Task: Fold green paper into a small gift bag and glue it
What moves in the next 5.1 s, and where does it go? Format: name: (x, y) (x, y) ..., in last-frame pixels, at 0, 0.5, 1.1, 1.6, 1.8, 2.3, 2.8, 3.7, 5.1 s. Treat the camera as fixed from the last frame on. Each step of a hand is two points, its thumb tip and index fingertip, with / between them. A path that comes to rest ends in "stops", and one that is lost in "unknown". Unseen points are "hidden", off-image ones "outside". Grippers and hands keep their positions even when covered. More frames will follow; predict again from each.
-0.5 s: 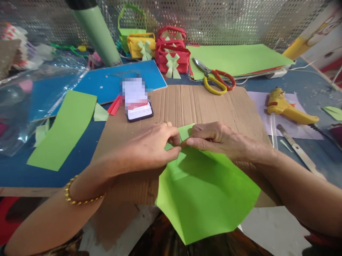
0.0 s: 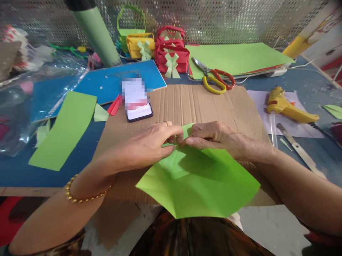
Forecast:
creased green paper sheet: (197, 176) (196, 181) (195, 177) (199, 175) (202, 178) (193, 170) (186, 158) (197, 155) (195, 164)
left hand: (174, 145)/(177, 147) (177, 144)/(178, 146) (179, 145)/(178, 142) (180, 144)/(183, 143) (180, 145)/(183, 144) (181, 145)/(182, 146) (179, 147)/(183, 143) (177, 146)/(174, 130) (179, 145)/(178, 131)
right hand: (185, 143)/(190, 152) (186, 142)/(188, 152) (186, 134)/(189, 144) (189, 128)/(189, 144) (202, 117)/(190, 138) (203, 123)/(206, 144) (185, 136)/(197, 136) (185, 142)/(177, 127) (186, 139)/(181, 136)

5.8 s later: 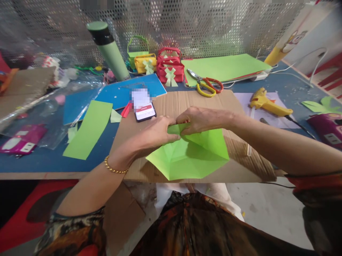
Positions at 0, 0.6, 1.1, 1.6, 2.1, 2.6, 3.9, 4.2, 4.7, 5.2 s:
creased green paper sheet: (188, 154) (189, 156) (189, 157) (188, 158) (189, 158) (192, 160) (196, 166) (197, 167) (201, 172) (197, 169)
left hand: (178, 137)/(180, 125) (177, 139)/(178, 134) (177, 139)/(181, 133) (176, 139)/(181, 134) (175, 140)/(178, 135) (175, 140)/(178, 138) (175, 143)/(176, 141) (185, 137)/(177, 144) (176, 143)/(176, 141) (176, 140)/(178, 138)
right hand: (184, 132)/(187, 131) (183, 134)/(181, 134) (187, 136)/(182, 133) (185, 131)/(180, 133) (190, 132)/(183, 137) (189, 134)/(186, 139) (188, 139)/(188, 145) (185, 143)/(187, 147) (186, 143)/(190, 147) (206, 148)/(191, 165)

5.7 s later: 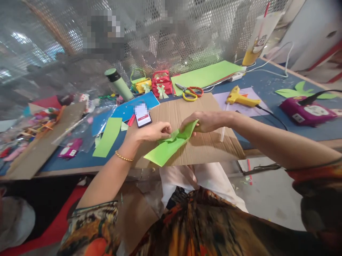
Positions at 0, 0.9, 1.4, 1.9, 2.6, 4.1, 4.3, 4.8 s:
creased green paper sheet: (171, 146) (183, 154) (183, 155) (180, 151) (194, 145) (184, 141) (186, 141) (188, 144)
left hand: (170, 138)/(169, 135) (171, 141)/(168, 137) (173, 140)/(168, 139) (175, 135)/(175, 136) (187, 126)/(185, 125) (183, 131)/(175, 109) (183, 133)/(185, 121) (185, 140)/(185, 123)
right hand: (195, 130)/(182, 137) (189, 131)/(170, 133) (183, 126)/(174, 127) (191, 132)/(175, 129) (192, 124)/(188, 121) (191, 121)/(197, 123) (191, 121)/(195, 124) (191, 123)/(192, 126)

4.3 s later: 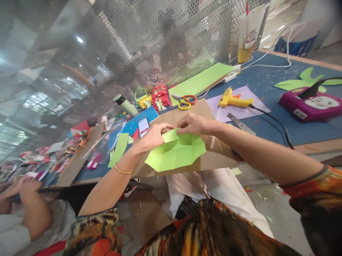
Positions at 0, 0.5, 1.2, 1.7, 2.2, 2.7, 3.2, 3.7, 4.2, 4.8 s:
creased green paper sheet: (176, 151) (178, 153) (172, 155) (163, 154) (167, 153) (168, 152) (174, 154) (179, 150) (179, 143) (178, 143)
left hand: (173, 143)/(176, 132) (172, 150)/(176, 133) (176, 141)/(162, 137) (168, 139)/(160, 140) (166, 137)/(157, 136) (168, 137)/(161, 135) (168, 138)/(164, 137) (171, 133)/(164, 135) (172, 131)/(167, 134) (173, 130)/(171, 133)
right hand: (178, 132)/(184, 134) (180, 133)/(182, 136) (173, 134)/(183, 136) (179, 133)/(173, 135) (183, 128)/(175, 133) (181, 134)/(184, 135) (182, 135)/(185, 137) (184, 131)/(180, 129) (188, 125)/(183, 124) (185, 128)/(186, 129)

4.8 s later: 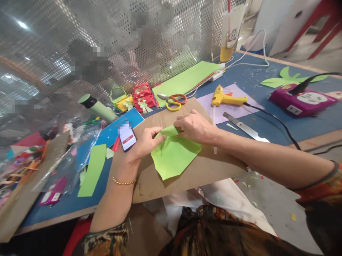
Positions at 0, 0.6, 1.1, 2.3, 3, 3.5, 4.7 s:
creased green paper sheet: (174, 151) (173, 152) (175, 153) (174, 157) (174, 159) stops
left hand: (168, 137)/(165, 140) (172, 139)/(165, 140) (169, 139)/(166, 141) (161, 142)/(160, 145) (162, 143)/(161, 146) (162, 146)/(160, 149) (161, 153)/(160, 153)
right hand: (179, 132)/(181, 134) (176, 129)/(177, 133) (177, 129)/(177, 133) (176, 130)/(178, 135) (178, 135)/(175, 133) (180, 136)/(180, 137) (175, 140)/(176, 140)

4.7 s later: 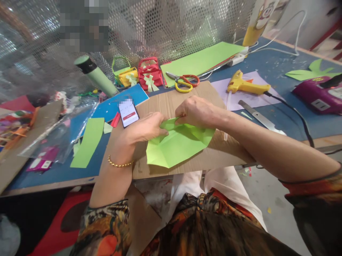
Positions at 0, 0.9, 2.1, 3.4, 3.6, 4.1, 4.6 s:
left hand: (164, 134)/(163, 134) (169, 122)/(160, 129) (169, 126)/(166, 130) (170, 127)/(167, 131) (170, 127)/(166, 131) (170, 127)/(171, 127) (170, 134)/(168, 135)
right hand: (181, 122)/(181, 123) (180, 120)/(180, 122) (179, 113)/(181, 115) (183, 120)/(179, 122) (182, 120)/(181, 122) (178, 122)/(176, 123) (188, 123)/(190, 128)

